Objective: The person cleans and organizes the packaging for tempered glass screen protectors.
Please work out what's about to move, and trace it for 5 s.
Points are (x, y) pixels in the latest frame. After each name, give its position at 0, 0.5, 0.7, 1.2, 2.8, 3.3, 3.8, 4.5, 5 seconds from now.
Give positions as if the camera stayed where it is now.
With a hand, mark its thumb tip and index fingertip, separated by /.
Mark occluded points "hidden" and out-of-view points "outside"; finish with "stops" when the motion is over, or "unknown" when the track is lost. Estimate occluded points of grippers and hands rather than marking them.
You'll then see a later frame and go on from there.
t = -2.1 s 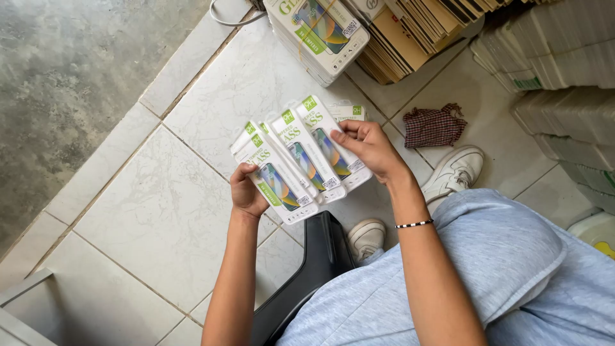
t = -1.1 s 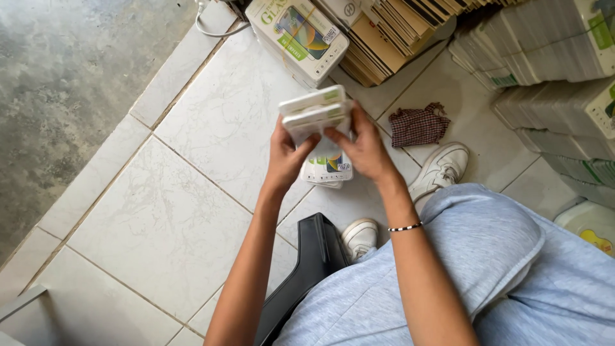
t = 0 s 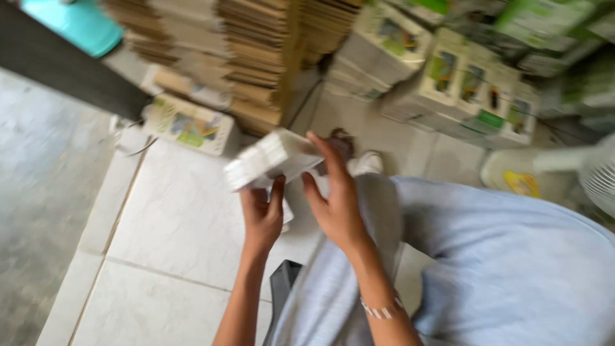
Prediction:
small stack of tempered glass packs: (273, 161) (331, 185) (343, 182) (344, 184) hidden hidden hidden (369, 243) (356, 267)
green rubber band: hidden hidden hidden hidden hidden hidden hidden (416, 258) (400, 287)
left hand: (280, 180)/(266, 162) (327, 200)/(324, 172) (345, 193)/(339, 165) (351, 189)/(343, 162) unknown
right hand: (306, 174)/(312, 134) outside (532, 297)/(535, 288) (521, 283)/(525, 281) outside outside outside (402, 271)/(402, 204) (414, 296)/(405, 232)

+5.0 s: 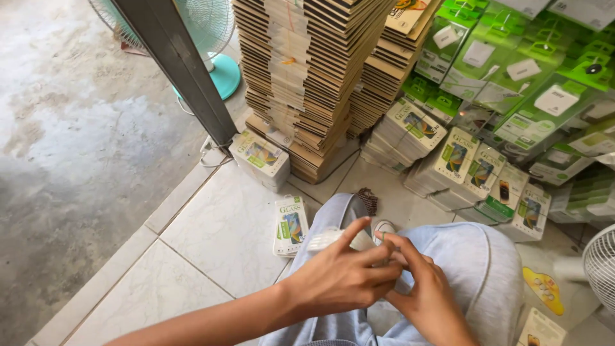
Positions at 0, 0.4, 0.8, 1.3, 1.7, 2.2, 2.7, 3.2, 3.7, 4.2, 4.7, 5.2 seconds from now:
small stack of tempered glass packs: (344, 248) (369, 314) (355, 323) (392, 294) (350, 252) (326, 228) (282, 188) (260, 137) (257, 137) (252, 143) stops
thick stack of tempered glass packs: (290, 226) (290, 226) (290, 226) (290, 226) (290, 226) (290, 226) (290, 226) (290, 226) (290, 226) (290, 226) (295, 214) (326, 204)
green rubber band: (373, 272) (362, 287) (350, 303) (363, 291) (345, 255) (323, 241) (284, 199) (264, 141) (260, 139) (254, 144) stops
left hand: (372, 286)/(373, 282) (354, 303)/(362, 294) (335, 300)/(318, 277) (325, 288)/(295, 284) (324, 273)/(309, 246) (298, 248)/(283, 212) (269, 208)/(242, 175) (256, 154)/(236, 141) (255, 151)/(237, 142) (269, 195)/(256, 188) (277, 220)/(275, 206) (277, 221)/(276, 204)
right hand: (385, 290)/(383, 232) (374, 312)/(367, 259) (380, 341)/(370, 289) (410, 307)/(406, 263) (370, 255)/(376, 222) (343, 248)/(351, 203) (297, 196)/(300, 175) (273, 133)/(269, 120) (274, 133)/(265, 119) (302, 167)/(310, 166) (307, 210)/(319, 201) (329, 199)/(330, 199)

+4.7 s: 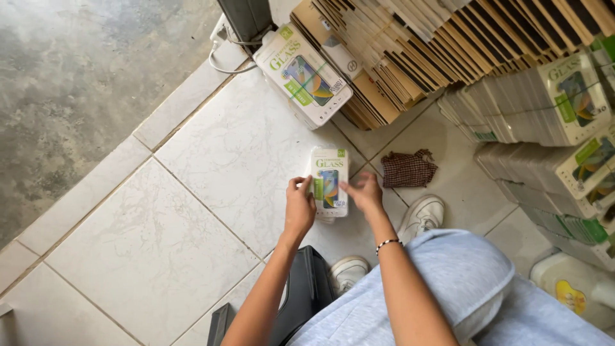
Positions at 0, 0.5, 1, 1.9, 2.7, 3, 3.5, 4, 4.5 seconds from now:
thick stack of tempered glass packs: (330, 184) (371, 181) (356, 185) (355, 179) (347, 193) (370, 181) (347, 195) (350, 189) (362, 180)
left hand: (308, 195)/(310, 175) (310, 199)/(314, 177) (313, 204)/(317, 181) (321, 212)/(315, 180) (311, 215)/(314, 183) (306, 210)/(307, 179) (308, 220)/(315, 188) (303, 217)/(308, 189) (297, 214)/(299, 184)
right hand: (345, 183)/(362, 173) (379, 180)/(379, 179) (366, 181)/(367, 176) (361, 174)/(358, 170) (354, 187)/(353, 182) (374, 180)/(371, 172) (354, 193)/(350, 189) (357, 186)/(352, 182) (369, 176)/(362, 171)

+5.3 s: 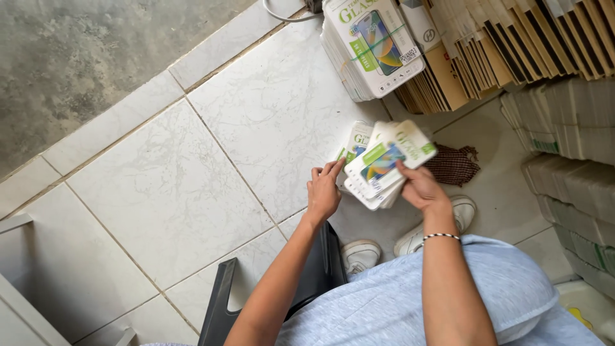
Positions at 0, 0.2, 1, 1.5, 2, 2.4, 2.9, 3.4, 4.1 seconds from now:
thick stack of tempered glass packs: (388, 164) (377, 172) (378, 172) (442, 167) (380, 172) (414, 164) outside outside outside
left hand: (330, 189)/(342, 158) (335, 194)/(345, 160) (335, 188)/(345, 157) (330, 181)/(337, 156) (336, 190)/(346, 164) (364, 189)/(362, 159) outside/(581, 252) outside outside
right hand: (400, 162)/(392, 153) (387, 169)/(380, 163) (387, 169)/(379, 163) (452, 163)/(444, 154) (388, 170)/(382, 161) (424, 168)/(422, 153) outside outside outside

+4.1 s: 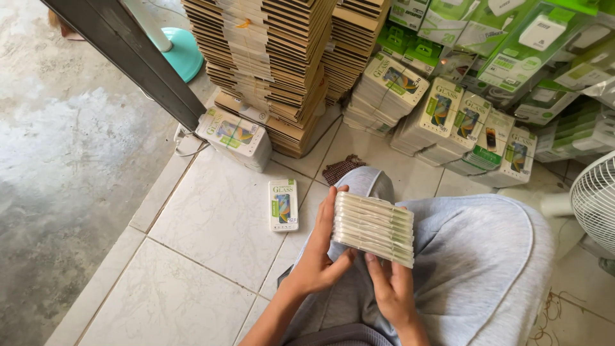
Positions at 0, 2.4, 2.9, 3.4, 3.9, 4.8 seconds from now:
thick stack of tempered glass packs: (374, 229) (386, 190) (526, 246) (535, 269) (540, 271) (553, 330)
left hand: (350, 252)/(332, 186) (332, 178)/(362, 185) (484, 273)/(436, 161) (568, 340)/outside (527, 342)/(558, 310) outside
right hand: (370, 255)/(384, 221) (541, 75)/(532, 76) (578, 320)/outside (540, 325)/outside (542, 323)/(603, 252) (512, 332)/(613, 290)

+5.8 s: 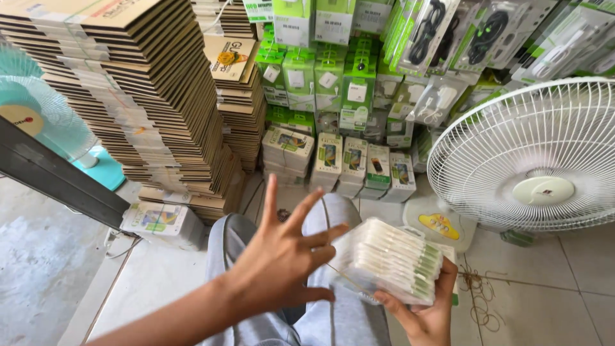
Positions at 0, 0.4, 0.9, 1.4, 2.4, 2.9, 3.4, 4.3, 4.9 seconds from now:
thick stack of tempered glass packs: (392, 261) (374, 268) (381, 275) (379, 277) (370, 293) (364, 297) (376, 297) (132, 216) (135, 219)
yellow rubber band: (338, 272) (333, 260) (348, 270) (344, 272) (329, 279) (322, 278) (234, 249) (131, 215) (131, 217)
left hand: (326, 301)/(321, 259) (346, 296)/(329, 264) (343, 293)/(321, 225) (340, 295)/(328, 223) (351, 301)/(322, 247) (348, 300)/(326, 249) (342, 297)/(318, 247) (148, 234)/(128, 230) (144, 230)/(131, 238)
right hand: (383, 295)/(426, 252) (372, 299)/(409, 252) (428, 313)/(414, 272) (413, 290)/(410, 265) (392, 301)/(394, 269) unknown

